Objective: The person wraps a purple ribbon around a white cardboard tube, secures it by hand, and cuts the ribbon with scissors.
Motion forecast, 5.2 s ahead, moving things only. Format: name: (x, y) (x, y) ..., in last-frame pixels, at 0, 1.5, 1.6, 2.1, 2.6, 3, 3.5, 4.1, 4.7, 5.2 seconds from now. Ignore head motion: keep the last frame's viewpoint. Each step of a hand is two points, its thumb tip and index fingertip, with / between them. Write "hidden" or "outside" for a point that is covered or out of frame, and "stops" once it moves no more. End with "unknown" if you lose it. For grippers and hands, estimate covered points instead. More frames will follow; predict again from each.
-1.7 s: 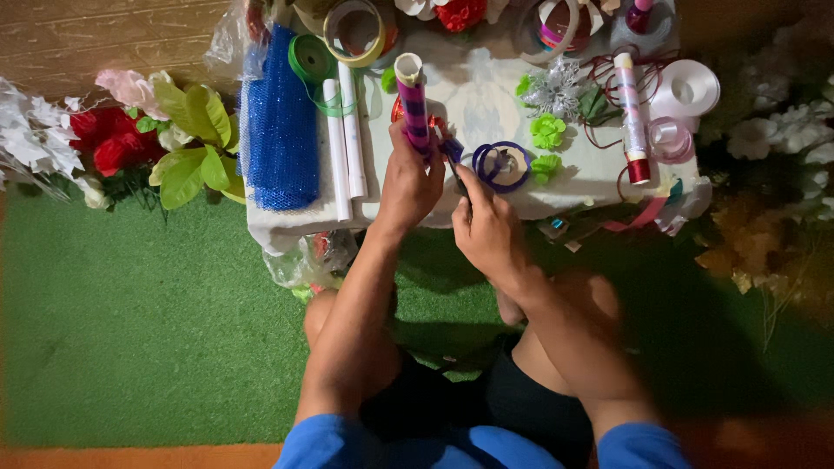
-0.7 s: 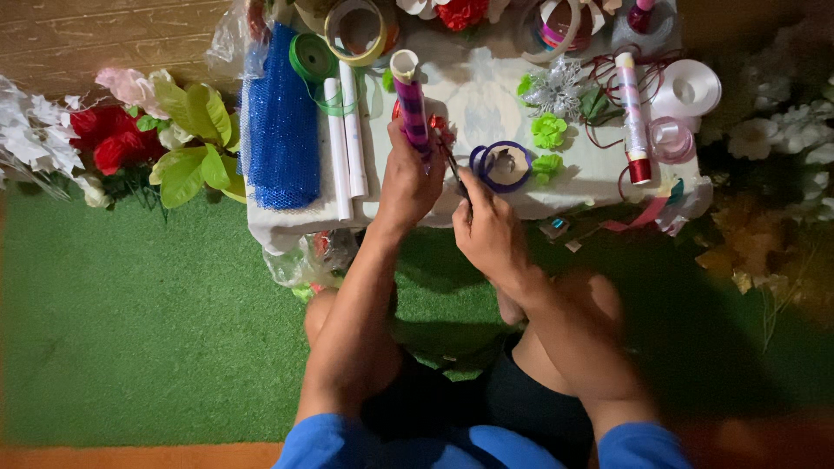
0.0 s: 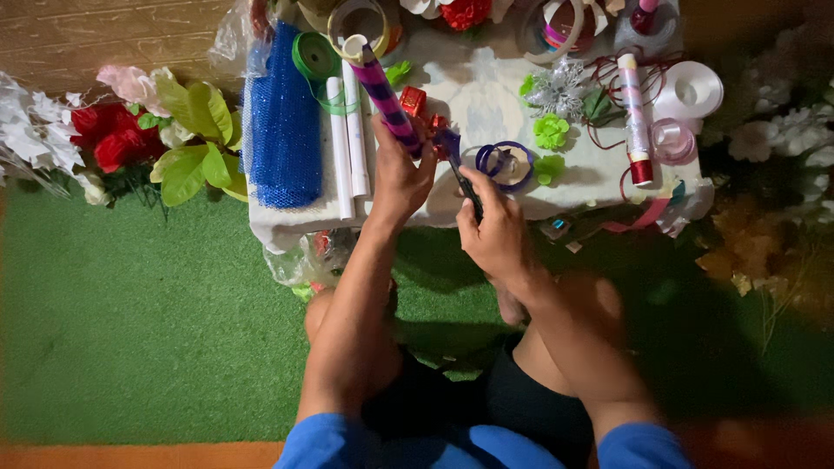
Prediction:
pink and purple striped tube: (386, 99) (394, 101) (394, 100) (410, 109) (405, 108) (403, 107) (407, 109) (415, 114) (361, 99) (344, 98)
black craft knife: (465, 185) (469, 185) (470, 185) (472, 184) (469, 184) (469, 183) (470, 184) (470, 185) (505, 157) (499, 171)
left hand: (424, 142)/(406, 124) (427, 141)/(415, 126) (427, 144)/(414, 130) (441, 138)/(427, 125) (435, 142)/(418, 127) (435, 142)/(421, 126) (438, 140)/(424, 126) (443, 143)/(430, 131) (413, 132)/(392, 114) (410, 129)/(382, 114)
right hand: (468, 202)/(458, 166) (478, 201)/(462, 171) (477, 200)/(461, 170) (477, 197)/(463, 167) (475, 200)/(462, 167) (475, 203)/(462, 169) (476, 203)/(463, 170) (472, 198)/(462, 167) (508, 172)/(504, 144) (516, 188)/(504, 165)

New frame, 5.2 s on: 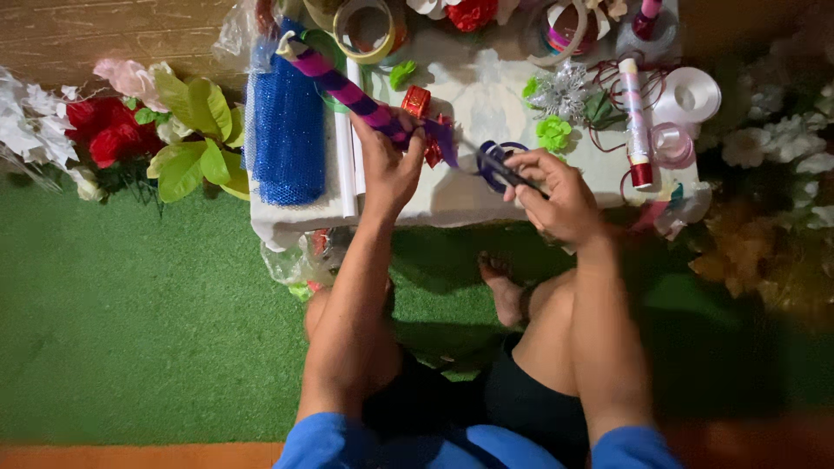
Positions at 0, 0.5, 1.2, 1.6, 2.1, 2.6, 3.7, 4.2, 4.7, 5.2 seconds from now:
pink and purple striped tube: (351, 95) (381, 98) (399, 101) (355, 96) (349, 109) (359, 108) (354, 100) (392, 95) (403, 95) (403, 95)
black craft knife: (503, 171) (477, 175) (477, 181) (499, 154) (477, 173) (480, 174) (533, 117) (497, 101) (477, 125) (478, 125)
left hand: (416, 128)/(389, 112) (422, 136)/(405, 122) (428, 139)/(417, 127) (423, 129)/(395, 112) (415, 124)/(382, 109) (423, 127)/(393, 110) (427, 129)/(393, 108) (453, 151)/(428, 121) (459, 158)/(436, 118) (465, 163)/(437, 115)
right hand: (520, 188)/(508, 165) (485, 187)/(474, 162) (482, 193)/(472, 168) (505, 179)/(501, 151) (481, 184)/(479, 165) (479, 179)/(475, 164) (536, 133)/(539, 118) (500, 129)/(506, 112) (466, 169)/(484, 129) (469, 166)/(486, 130)

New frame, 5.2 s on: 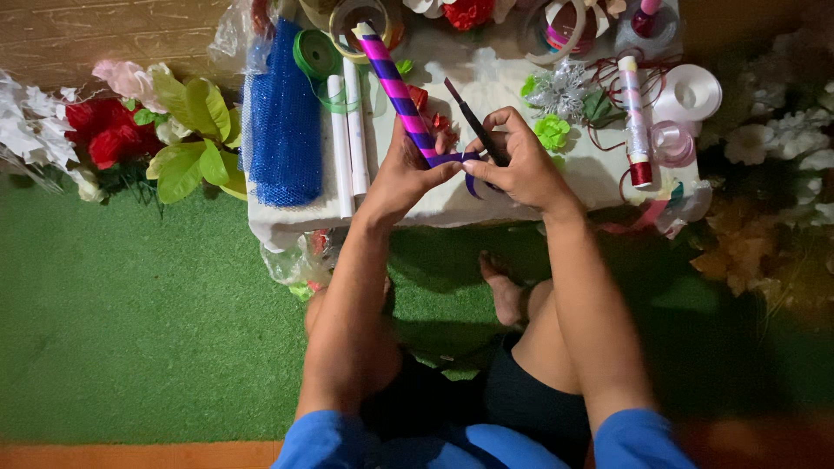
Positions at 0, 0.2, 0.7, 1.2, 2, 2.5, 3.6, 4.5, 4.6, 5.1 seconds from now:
pink and purple striped tube: (399, 96) (396, 96) (388, 95) (379, 97) (361, 99) (366, 104) (386, 108) (379, 105) (375, 105) (370, 102)
black craft knife: (476, 125) (474, 124) (480, 115) (488, 110) (483, 148) (472, 177) (466, 174) (469, 165) stops
left hand: (462, 164)/(434, 116) (459, 162)/(432, 120) (455, 153)/(424, 122) (455, 147)/(418, 119) (435, 133)/(406, 120) (429, 131)/(400, 112) (431, 143)/(417, 133) (431, 143)/(411, 129) (429, 141)/(410, 117) (429, 143)/(408, 113)
right hand: (467, 166)/(484, 130) (465, 166)/(483, 130) (462, 154)/(486, 124) (460, 142)/(489, 121) (490, 170)/(488, 155) (480, 184)/(474, 175) (475, 182)/(468, 170) (476, 167)/(467, 155) (471, 169)/(462, 162) (470, 168)/(463, 163)

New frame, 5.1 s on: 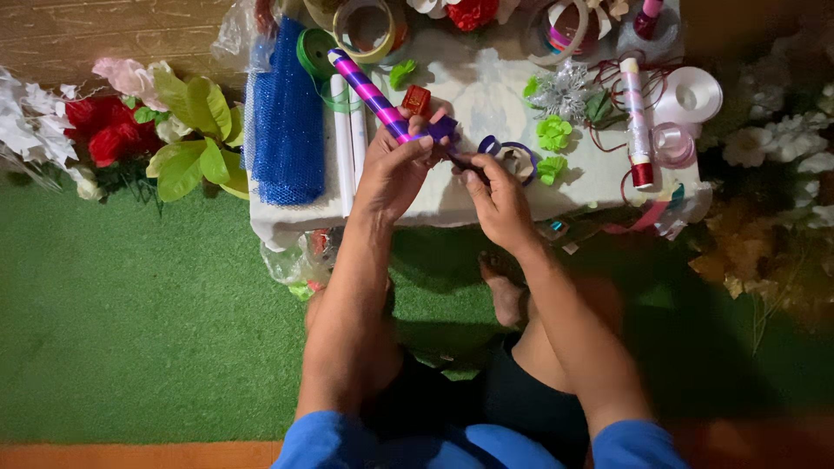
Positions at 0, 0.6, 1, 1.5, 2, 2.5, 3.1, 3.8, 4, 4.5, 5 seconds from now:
pink and purple striped tube: (374, 100) (373, 97) (374, 95) (374, 93) (369, 94) (367, 95) (374, 94) (335, 90) (398, 91) (393, 97) (399, 97)
black craft knife: (469, 167) (467, 170) (469, 172) (469, 174) (466, 172) (497, 139) (510, 120) (505, 125) stops
left hand: (433, 142)/(412, 112) (437, 140)/(414, 112) (441, 142)/(418, 116) (438, 141)/(413, 114) (440, 136)/(413, 108) (439, 136)/(411, 112) (442, 135)/(416, 111) (414, 127)/(383, 108) (458, 160)/(439, 126) (460, 152)/(434, 124) (468, 161)/(443, 129)
right hand: (472, 167)/(465, 162) (473, 171)/(462, 164) (477, 169)/(465, 163) (476, 171)/(463, 164) (474, 173)/(462, 166) (507, 155)/(491, 152) (517, 120)/(519, 98) (524, 138)/(541, 103) (484, 155)/(481, 133) (469, 157)/(471, 143) (465, 161)/(463, 168)

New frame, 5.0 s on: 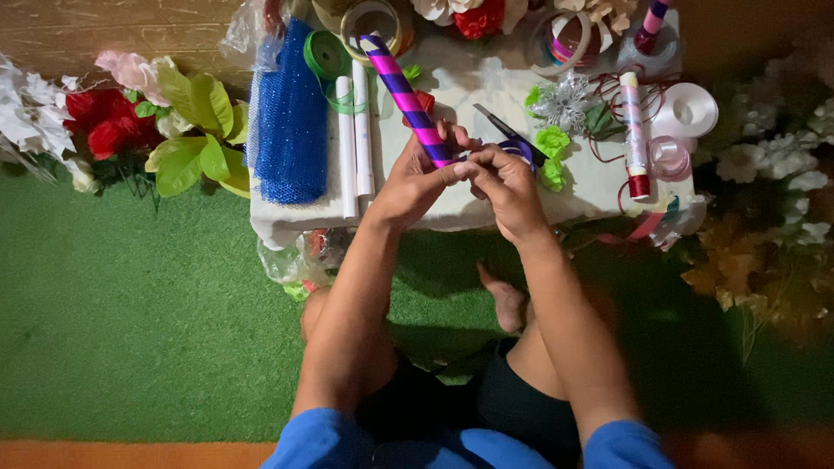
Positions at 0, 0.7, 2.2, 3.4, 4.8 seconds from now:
pink and purple striped tube: (407, 102) (411, 108) (402, 108) (410, 111) (419, 123)
left hand: (472, 166)/(449, 134) (432, 131)/(443, 140) (425, 126)/(438, 135) (434, 140)/(448, 146) (452, 140)/(458, 129)
right hand: (468, 166)/(466, 173) (464, 171)/(465, 172) (438, 179)/(444, 178) (467, 175)/(471, 170) (479, 165)/(490, 160)

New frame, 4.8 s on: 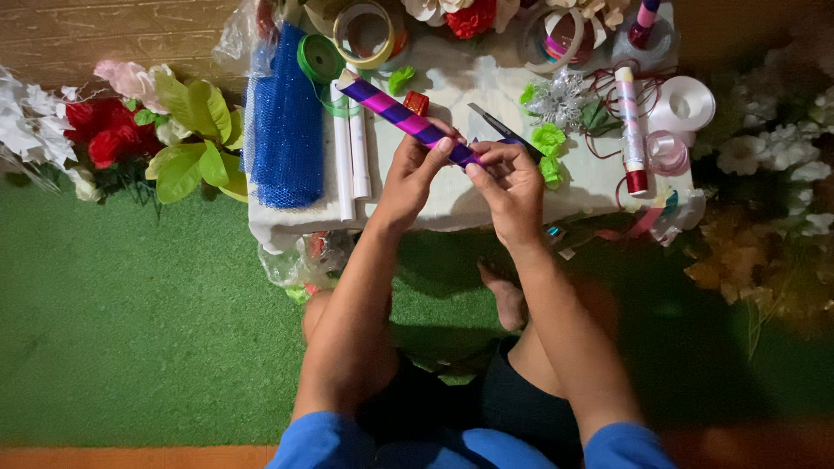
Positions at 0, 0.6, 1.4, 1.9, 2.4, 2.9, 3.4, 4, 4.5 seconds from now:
pink and purple striped tube: (412, 124) (410, 119) (396, 166) (395, 192) (392, 195) (363, 177) (332, 165) (330, 165) (296, 153)
left hand: (446, 139)/(451, 129) (450, 151)/(452, 137) (423, 192)/(450, 179) (437, 206)/(447, 201) (434, 206)/(447, 198) (407, 171)/(417, 161) (370, 149)/(377, 138) (368, 151)/(373, 139) (330, 132)/(329, 119)
right hand: (473, 164)/(485, 159) (474, 171)/(480, 161) (462, 181)/(469, 173) (465, 189)/(470, 183) (461, 187)/(465, 183) (510, 148)/(500, 149) (500, 185)/(493, 169) (529, 202)/(522, 197) (485, 199)/(487, 173)

